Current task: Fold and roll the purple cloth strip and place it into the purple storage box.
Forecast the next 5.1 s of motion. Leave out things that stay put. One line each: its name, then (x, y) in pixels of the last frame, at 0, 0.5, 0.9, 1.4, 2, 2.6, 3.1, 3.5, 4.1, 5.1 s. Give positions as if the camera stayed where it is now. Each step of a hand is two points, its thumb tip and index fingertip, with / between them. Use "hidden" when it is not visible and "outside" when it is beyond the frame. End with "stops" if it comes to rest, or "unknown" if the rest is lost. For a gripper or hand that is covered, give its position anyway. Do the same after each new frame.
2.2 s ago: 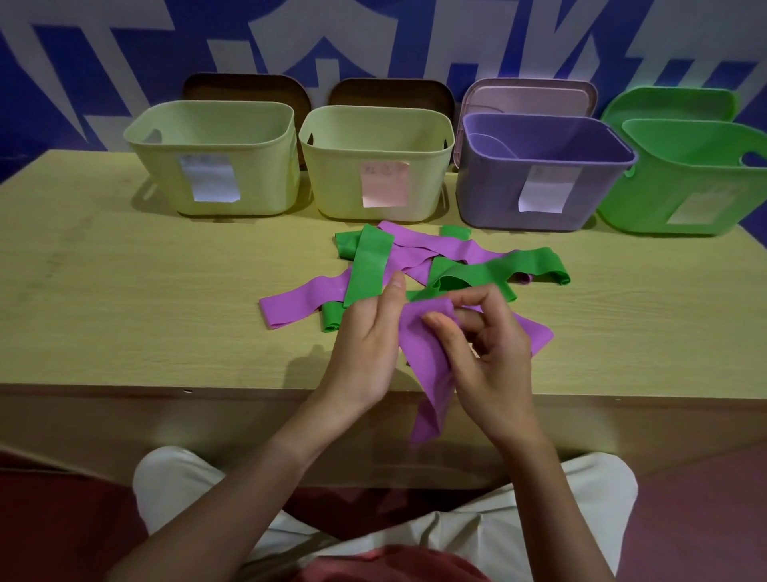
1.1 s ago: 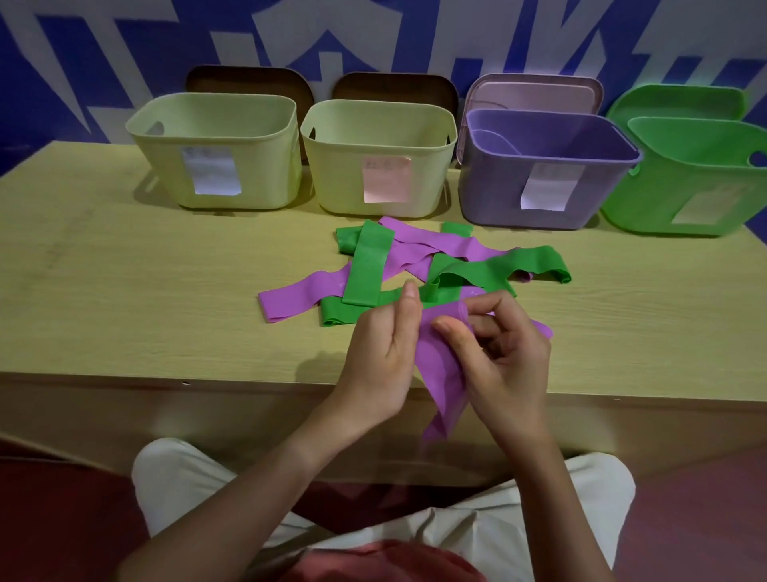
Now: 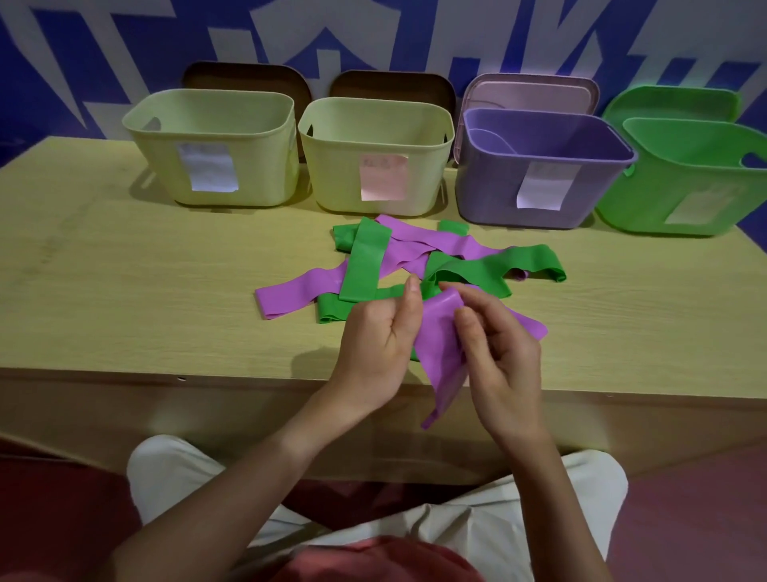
left hand: (416, 274)/(408, 333) (423, 262)/(416, 324) (407, 275)/(410, 330) (428, 249)/(422, 314) (416, 275)/(420, 315) (415, 274)/(410, 328) (420, 275)/(411, 337) (406, 273)/(405, 322) (417, 283)/(407, 345) (419, 290)/(416, 320)
right hand: (453, 312)/(448, 284) (438, 319)/(455, 315) (439, 322)/(449, 308) (445, 310)/(464, 305) (453, 311)/(458, 286) (447, 305)/(458, 269) (440, 313)/(441, 313) (435, 320)/(442, 277) (435, 319)/(440, 322) (446, 315)/(451, 268)

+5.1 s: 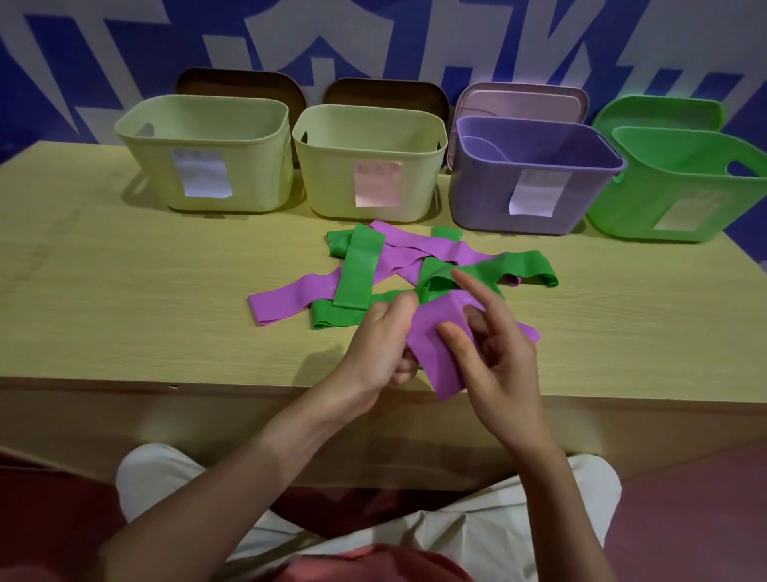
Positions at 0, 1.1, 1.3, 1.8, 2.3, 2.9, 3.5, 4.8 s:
purple cloth strip: (436, 338) (435, 333) (437, 330) (432, 324) (426, 321) (425, 273) (445, 176) (559, 194)
left hand: (413, 296)/(410, 326) (416, 278)/(414, 320) (412, 281)/(403, 341) (416, 309)/(395, 341) (418, 310)/(390, 330) (416, 256)/(430, 283) (441, 153)/(445, 185) (555, 191)/(555, 183)
right hand: (439, 322)/(444, 274) (424, 331)/(446, 314) (424, 329)/(450, 319) (429, 332)/(437, 283) (429, 326)/(437, 299) (431, 274)/(434, 263) (454, 186)/(445, 165) (602, 184)/(615, 170)

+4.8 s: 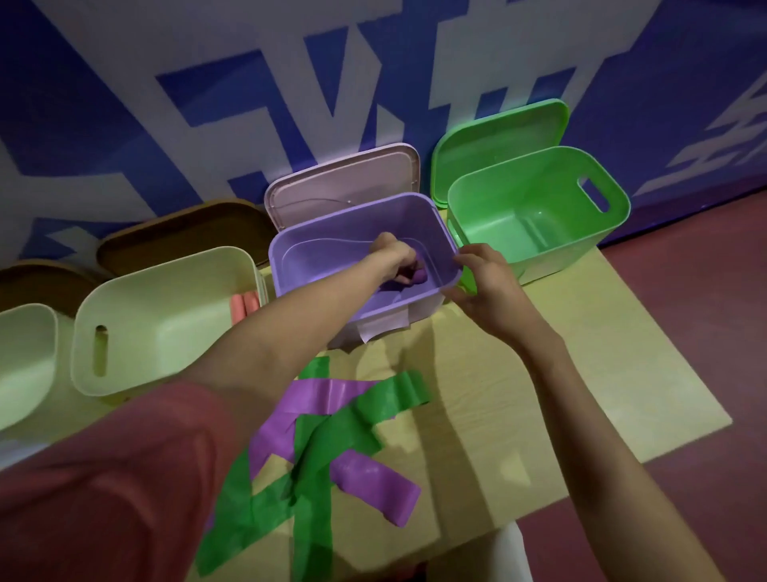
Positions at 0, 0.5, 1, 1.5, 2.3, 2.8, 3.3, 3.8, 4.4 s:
purple cloth strip: (373, 484) (373, 484) (373, 484) (373, 484) (367, 480) (368, 486) (362, 520) (352, 465) (236, 441)
green cloth strip: (313, 504) (313, 504) (313, 504) (313, 504) (313, 504) (313, 504) (315, 528) (308, 495) (258, 419)
left hand: (412, 268)/(407, 265) (425, 257)/(404, 260) (369, 265)/(370, 264) (300, 433)/(303, 428) (313, 490)/(310, 464) (344, 522)/(337, 489) (337, 497)/(337, 487) (335, 458)/(336, 445) (245, 443)/(246, 418)
right hand: (445, 295)/(457, 264) (446, 293)/(457, 261) (403, 307)/(402, 277) (347, 455)/(361, 448) (363, 522)/(373, 469) (390, 505)/(379, 486) (364, 520)/(361, 531) (352, 500)/(357, 480) (215, 411)/(216, 419)

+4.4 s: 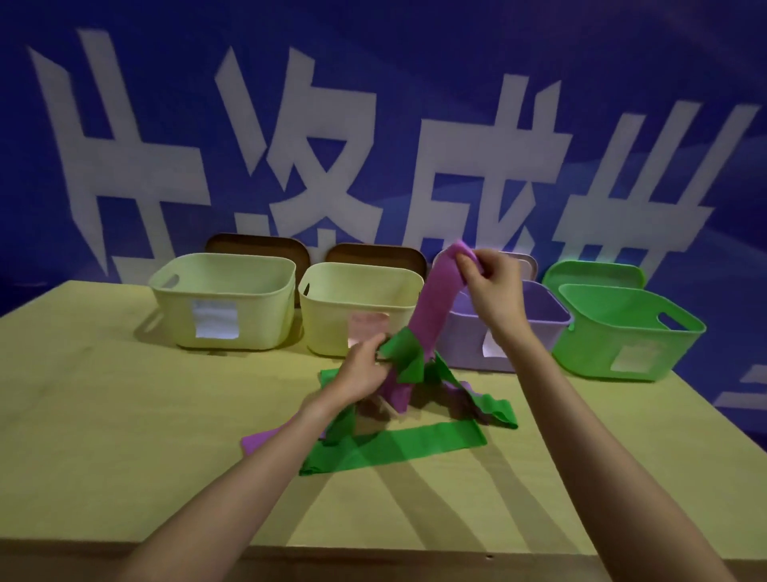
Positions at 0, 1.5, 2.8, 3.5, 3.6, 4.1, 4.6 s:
purple cloth strip: (434, 306) (473, 398) (545, 451) stops
green cloth strip: (405, 354) (356, 439) stops
left hand: (394, 362)/(403, 344) (390, 400)/(388, 383) (529, 394)/(541, 392) (556, 533)/(552, 525) (564, 535)/(549, 529) (559, 535)/(556, 527) (553, 525)/(557, 532)
right hand: (458, 255)/(450, 266) (576, 400)/(571, 403) (569, 505)/(564, 528) (573, 534)/(577, 536) (577, 537)/(579, 535) (582, 538)/(574, 528) (580, 537)/(580, 540)

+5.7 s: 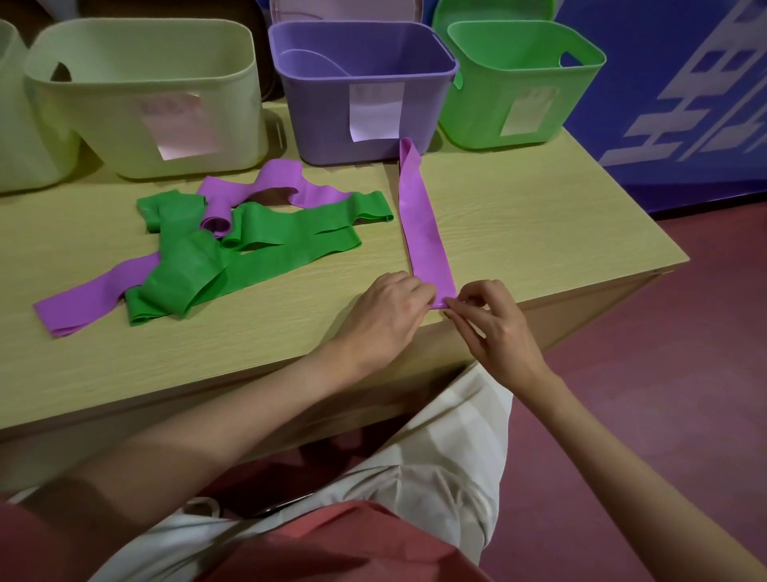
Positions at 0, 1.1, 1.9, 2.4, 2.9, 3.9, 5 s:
purple cloth strip: (423, 230) (422, 227) (420, 226) (421, 223) (420, 220) (314, 284) (232, 312)
left hand: (428, 302)/(424, 306) (416, 294)/(416, 287) (421, 285)/(423, 282) (413, 295)/(416, 289) (420, 282)/(421, 279) (296, 245)/(298, 242) (188, 246)/(212, 280)
right hand: (452, 306)/(451, 295) (448, 292)/(456, 293) (449, 293)/(449, 287) (448, 284)/(445, 283) (435, 288)/(433, 272) (322, 252)/(332, 242) (234, 271)/(247, 285)

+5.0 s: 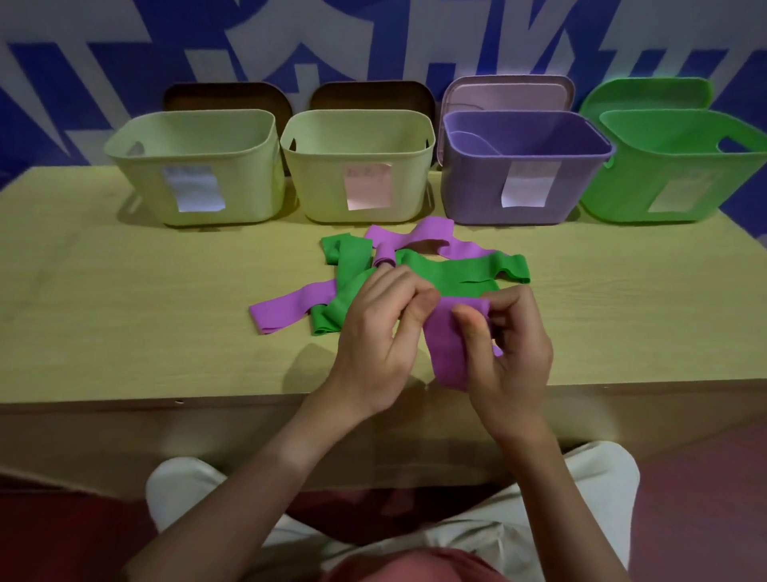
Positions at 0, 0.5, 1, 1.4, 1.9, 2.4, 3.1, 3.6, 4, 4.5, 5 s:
purple cloth strip: (448, 335) (439, 331) (445, 346) (439, 344) (445, 341) (437, 345) (445, 348) (437, 338) (450, 352) (452, 344) (461, 340)
left hand: (425, 279)/(427, 308) (410, 276)/(419, 306) (411, 286)/(412, 318) (408, 291)/(414, 329) (415, 283)/(412, 335) (405, 296)/(414, 320) (415, 299)/(430, 338) (409, 287)/(415, 331) (425, 290)/(418, 353) (429, 292)/(427, 333) (434, 287)/(438, 335)
right hand: (460, 303)/(470, 315) (442, 308)/(451, 270) (449, 314)/(459, 309) (437, 317)/(450, 286) (436, 310)/(456, 312) (427, 331)/(447, 303) (441, 326)/(458, 329) (427, 332)/(447, 285) (441, 334)/(455, 336) (440, 338)/(462, 329) (450, 321)/(471, 316)

